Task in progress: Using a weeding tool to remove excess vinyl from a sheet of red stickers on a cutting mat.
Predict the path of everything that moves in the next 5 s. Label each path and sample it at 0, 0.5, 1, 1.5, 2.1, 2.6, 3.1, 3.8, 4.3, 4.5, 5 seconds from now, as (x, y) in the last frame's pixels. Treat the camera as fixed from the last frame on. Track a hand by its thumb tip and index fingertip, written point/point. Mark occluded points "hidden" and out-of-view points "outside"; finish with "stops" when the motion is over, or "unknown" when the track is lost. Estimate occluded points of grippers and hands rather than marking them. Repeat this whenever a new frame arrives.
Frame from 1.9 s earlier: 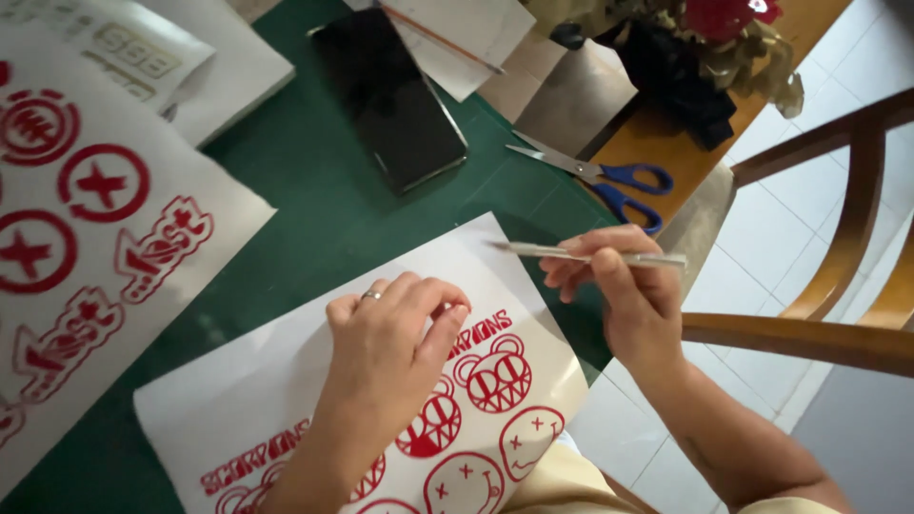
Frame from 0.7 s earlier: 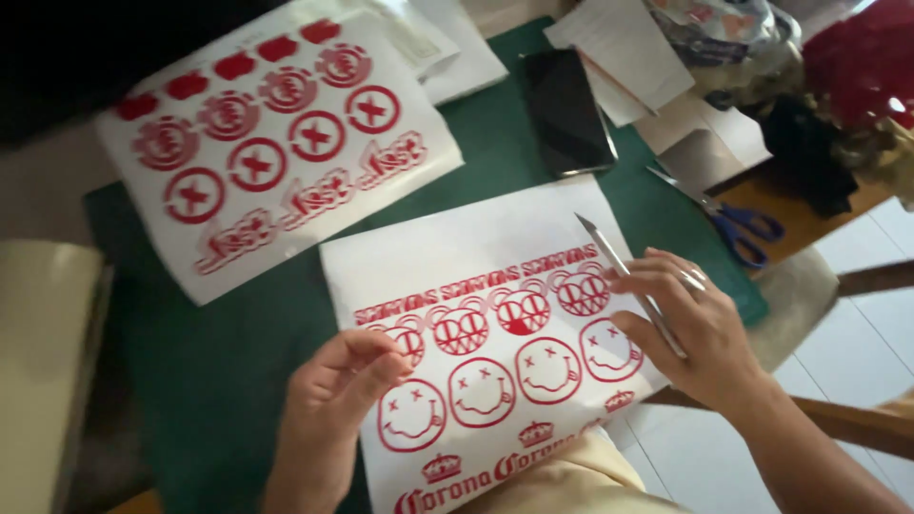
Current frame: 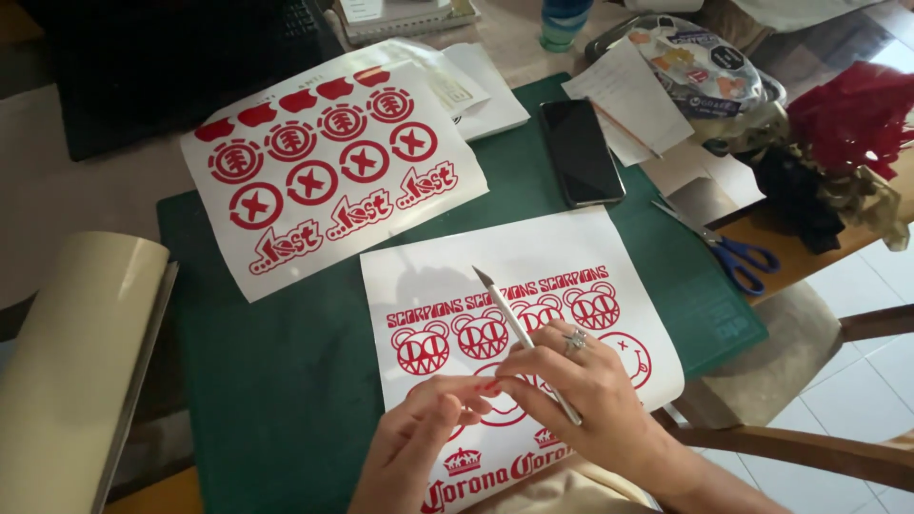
silver craft knife: (526, 343) (529, 356) (531, 353) (547, 369) (524, 393) (514, 394) (527, 383) (559, 344) (557, 343) (557, 342) (508, 414)
left hand: (451, 394)/(492, 389) (457, 409)/(490, 368) (472, 431)/(505, 371) (486, 413)/(444, 335) (496, 416)/(438, 366) (500, 437)/(444, 440) (484, 420)/(414, 394) (424, 474)/(434, 350) (469, 494)/(454, 354) (463, 480)/(454, 352) (454, 374)/(419, 319)
right hand: (507, 381)/(504, 378) (510, 396)/(510, 390) (513, 383)/(500, 372) (528, 407)/(525, 403) (504, 430)/(497, 421) (502, 442)/(485, 425) (511, 423)/(513, 426) (533, 387)/(529, 376) (531, 386)/(526, 372) (530, 386)/(526, 372) (492, 456)/(488, 448)

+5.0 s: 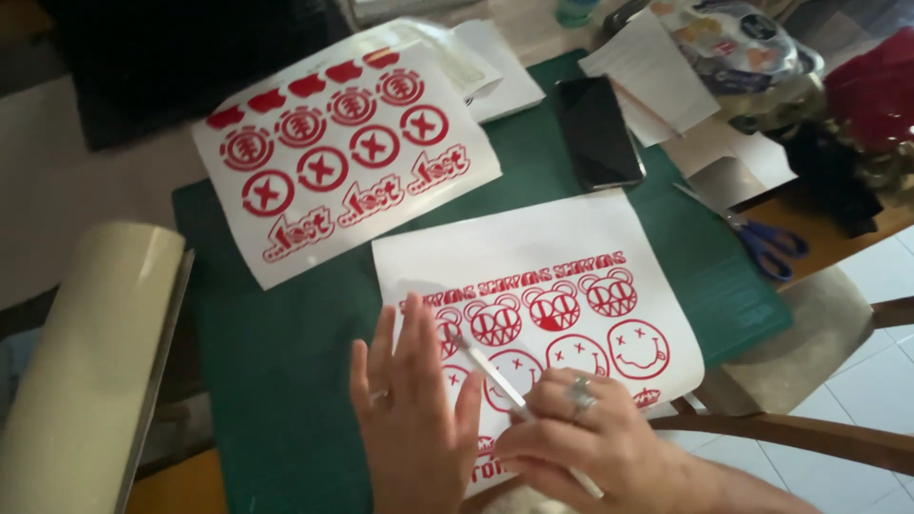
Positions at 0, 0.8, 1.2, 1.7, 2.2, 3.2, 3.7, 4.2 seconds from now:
silver craft knife: (523, 410) (498, 327) (648, 257) (603, 251) (600, 256) (667, 233) (657, 235) (653, 236)
red sticker sheet with bears, smileys and Corona logos: (536, 354) (536, 354) (536, 354) (530, 359) (528, 345) (384, 166) (393, 166) (393, 162)
small red vinyl scrap: hidden hidden (353, 495) (366, 471) (349, 364) hidden hidden hidden
left hand: (467, 366)/(431, 312) (477, 381)/(480, 328) (391, 398)/(367, 346) (433, 398)/(417, 342) (422, 303)/(386, 275) (205, 120)/(153, 89) (203, 113)/(144, 80) (200, 107)/(143, 73)
right hand: (506, 452)/(502, 444) (493, 404)/(500, 392) (628, 293)/(617, 286) (574, 318)/(582, 267) (570, 310)/(572, 281) (629, 266)/(634, 246) (622, 268)/(626, 243) (619, 270)/(622, 245)

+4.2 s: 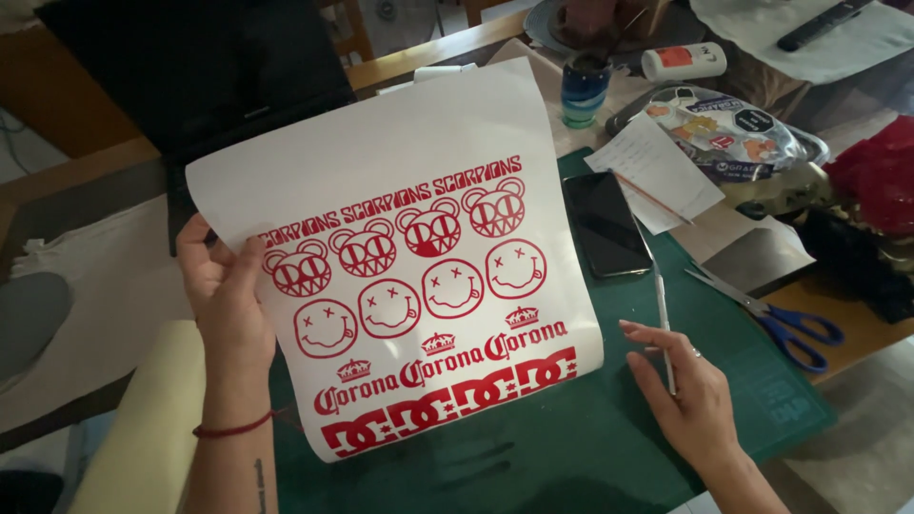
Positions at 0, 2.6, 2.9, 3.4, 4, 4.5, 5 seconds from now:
red sticker sheet with bears, smileys and Corona logos: (407, 271) hidden (89, 298) (348, 229) (385, 262) (377, 252) (377, 252)
right hand: (633, 360)/(634, 334) (622, 360)/(619, 334) (621, 359)/(619, 335) (622, 358)/(620, 342) (619, 361)/(617, 343) (622, 363)/(618, 340) (630, 369)/(629, 345)

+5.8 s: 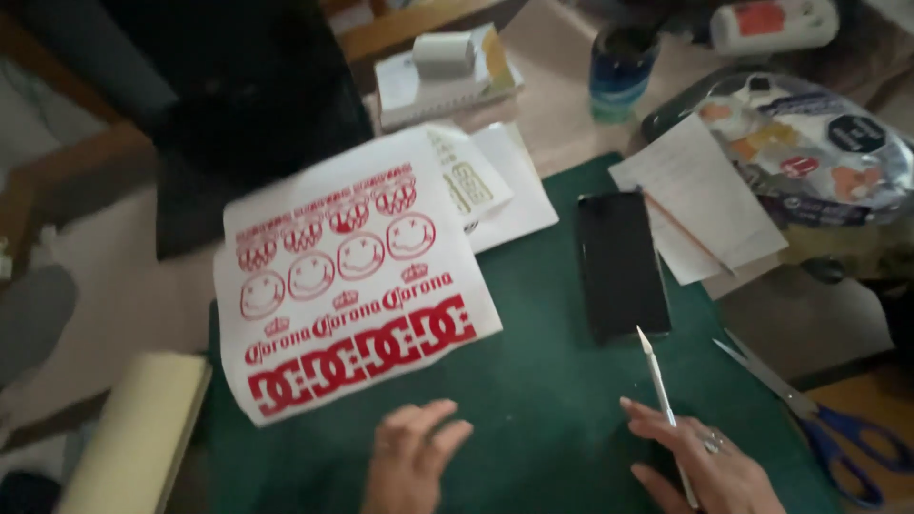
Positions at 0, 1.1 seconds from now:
silver craft knife: (667, 414) (656, 468)
left hand: (450, 439)/(464, 421) outside/(435, 483)
right hand: (637, 469)/(627, 417) (620, 513)/(612, 476)

